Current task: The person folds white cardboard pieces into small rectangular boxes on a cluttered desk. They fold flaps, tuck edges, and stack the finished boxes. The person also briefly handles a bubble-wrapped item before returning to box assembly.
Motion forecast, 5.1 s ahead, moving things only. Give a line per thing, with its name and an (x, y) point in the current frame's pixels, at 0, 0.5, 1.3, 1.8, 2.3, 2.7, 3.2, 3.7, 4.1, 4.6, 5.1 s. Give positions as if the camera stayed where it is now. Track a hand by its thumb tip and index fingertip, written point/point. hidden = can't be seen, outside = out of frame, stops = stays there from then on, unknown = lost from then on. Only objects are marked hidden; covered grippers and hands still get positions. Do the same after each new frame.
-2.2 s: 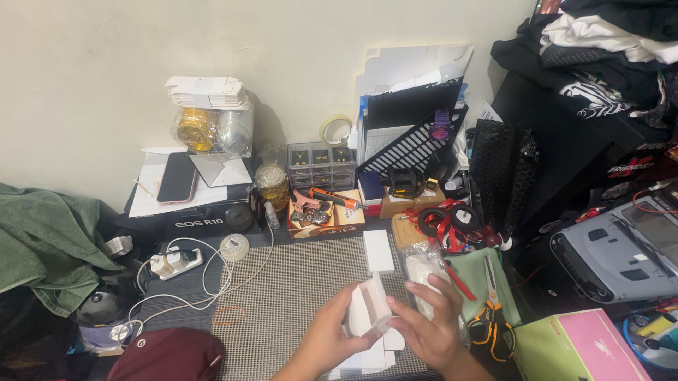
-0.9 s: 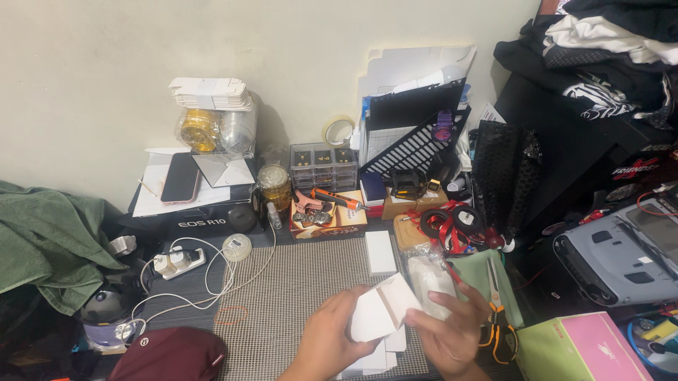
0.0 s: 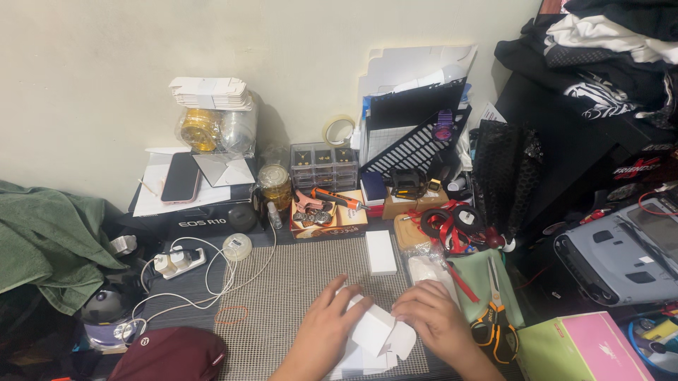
small white cardboard box: (373, 326) (375, 325) (378, 325) (379, 327) (374, 322) (374, 325) (375, 329) (373, 324) (369, 317) (356, 293) (349, 269)
left hand: (349, 323)/(367, 299) (356, 344)/(370, 295) (375, 362)/(383, 314) (380, 363)/(382, 314) (380, 358)/(374, 301) (379, 360)/(370, 301) (375, 357)/(372, 301) (372, 352)/(367, 296) (370, 348)/(363, 290) (376, 338)/(351, 264) (346, 300)/(349, 237)
right hand: (401, 317)/(399, 312) (396, 326)/(403, 319) (418, 328)/(419, 322) (426, 322)/(420, 316) (414, 323)/(402, 321) (409, 330)/(402, 328) (403, 335)/(393, 308) (395, 320)/(383, 285) (389, 337)/(375, 292) (369, 313)/(377, 289) (383, 273)/(378, 253)

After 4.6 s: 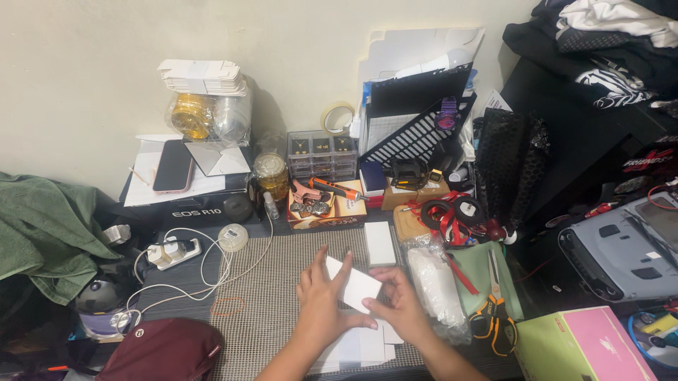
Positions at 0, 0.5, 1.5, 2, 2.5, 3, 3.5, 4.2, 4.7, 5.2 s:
small white cardboard box: (354, 285) (349, 256) (362, 241) (362, 241) (348, 248) stops
small white cardboard box: hidden (358, 335) (358, 335) (358, 335) (358, 335) (358, 335) (366, 340) (382, 334) (405, 267) (373, 269)
left hand: (374, 330)/(350, 255) (344, 290)/(347, 227) (355, 274)/(357, 224) (367, 285)/(366, 230) (347, 373)/(361, 310) (350, 368)/(359, 312) (347, 369)/(357, 313) (352, 368)/(349, 311) (369, 350)/(360, 283) (364, 283)/(363, 267)
right hand: (367, 304)/(376, 280) (382, 264)/(377, 243) (381, 274)/(376, 250) (381, 275)/(378, 249) (376, 359)/(370, 312) (376, 359)/(372, 313) (371, 352)/(375, 313) (392, 314)/(399, 310) (436, 273)/(436, 275) (396, 273)/(412, 244)

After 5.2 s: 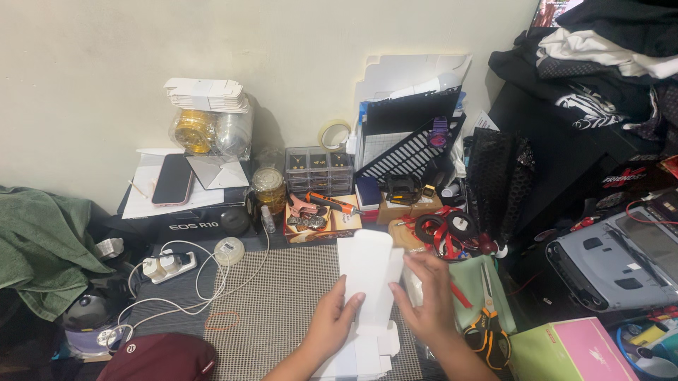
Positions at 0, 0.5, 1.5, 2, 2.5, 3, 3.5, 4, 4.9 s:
small white cardboard box: (372, 280) (371, 280) (369, 298) (369, 320) (373, 312) (361, 309) (377, 300) (355, 300) (369, 310)
left hand: (361, 297)/(360, 281) (356, 312)/(370, 278) (358, 306)/(362, 299) (368, 355)/(381, 318) (369, 321)/(375, 325) (352, 303)/(353, 304) (367, 317)/(357, 294) (377, 334)/(323, 261) (379, 341)/(365, 285)
right hand: (392, 286)/(408, 258) (383, 301)/(401, 246) (384, 301)/(392, 285) (391, 313)/(394, 307) (383, 313)/(379, 295) (367, 322)/(362, 307) (393, 296)/(388, 287) (369, 326)/(367, 303) (390, 322)/(386, 310)

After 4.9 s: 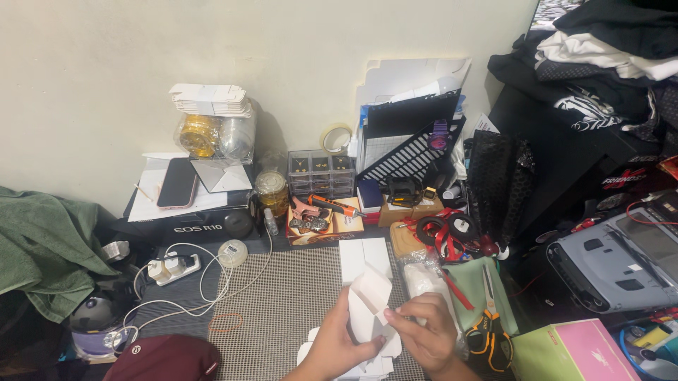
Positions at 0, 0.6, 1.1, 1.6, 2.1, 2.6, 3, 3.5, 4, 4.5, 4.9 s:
small white cardboard box: (371, 310) (378, 317) (371, 320) (358, 316) (369, 330) (379, 330) (374, 332) (380, 335) (380, 332) (371, 324) (372, 322)
left hand: (381, 342)/(367, 285) (382, 349)/(369, 289) (365, 344)/(371, 298) (369, 331)/(381, 314) (364, 338)/(383, 313) (377, 360)/(375, 310) (372, 367)/(381, 315) (382, 371)/(385, 318) (386, 372)/(383, 316) (380, 347)/(373, 296) (380, 346)/(372, 294)
right hand: (392, 322)/(388, 310) (400, 320)/(398, 310) (396, 315)/(393, 298) (399, 328)/(397, 323) (395, 339)/(399, 326) (419, 334)/(403, 322) (411, 350)/(404, 337) (420, 325)/(428, 323) (415, 329)/(410, 320) (393, 353)/(384, 317) (389, 347)/(384, 315)

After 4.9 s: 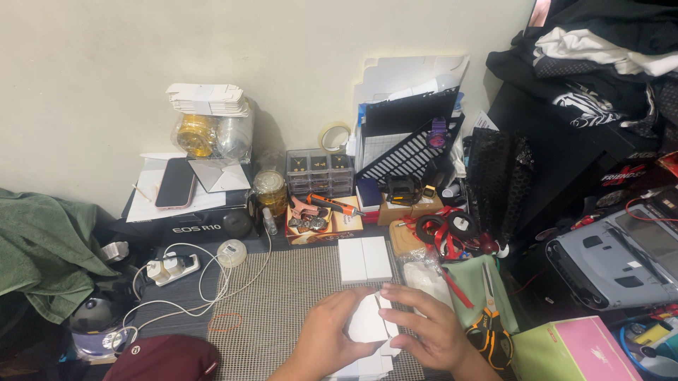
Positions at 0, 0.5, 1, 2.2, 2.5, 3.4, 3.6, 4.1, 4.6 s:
small white cardboard box: (371, 320) (372, 322) (370, 321) (359, 293) (362, 291) (375, 296) (377, 300) (370, 311) (366, 328)
left hand: (379, 343)/(371, 292) (383, 343)/(373, 292) (378, 341)/(368, 292) (378, 321)/(365, 277) (379, 322)/(361, 277) (377, 323)/(354, 279) (371, 323)/(356, 281) (340, 319)/(357, 286) (342, 323)/(362, 300)
right hand: (388, 344)/(383, 312) (384, 349)/(382, 298) (380, 347)/(378, 293) (371, 343)/(380, 280) (391, 325)/(411, 298) (405, 318)/(403, 310) (405, 312)/(396, 301) (408, 310)/(401, 300) (404, 328)/(403, 321)

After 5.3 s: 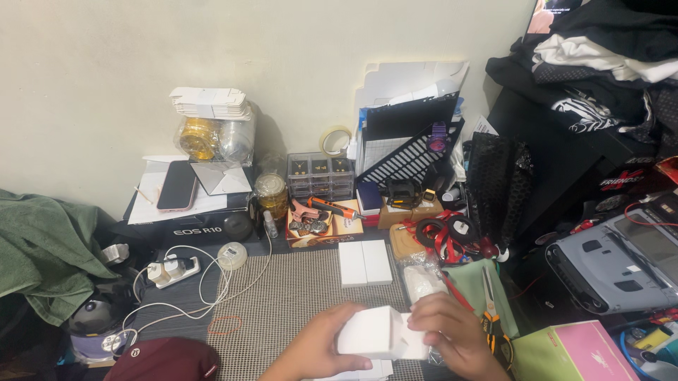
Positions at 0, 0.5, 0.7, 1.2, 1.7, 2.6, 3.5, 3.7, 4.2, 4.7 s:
small white cardboard box: (373, 332) (375, 332) (379, 331) (377, 333) (373, 332) (370, 321) (371, 329) (364, 337) (331, 288) (326, 272)
left hand: (368, 370)/(369, 316) (369, 367)/(381, 325) (370, 369)/(381, 324) (374, 371)/(377, 321) (377, 368)/(370, 312) (369, 345)/(358, 296) (358, 377)/(356, 296) outside/(361, 297) (329, 325)/(319, 257) (324, 304)/(315, 248)
right hand: (420, 339)/(415, 324) (403, 349)/(405, 344) (426, 331)/(432, 329) (421, 330)/(412, 325) (414, 333)/(401, 328) (395, 323)/(389, 286) (372, 310)/(366, 288) (364, 321)/(361, 301) (361, 284)/(361, 262) (360, 303)/(357, 265)

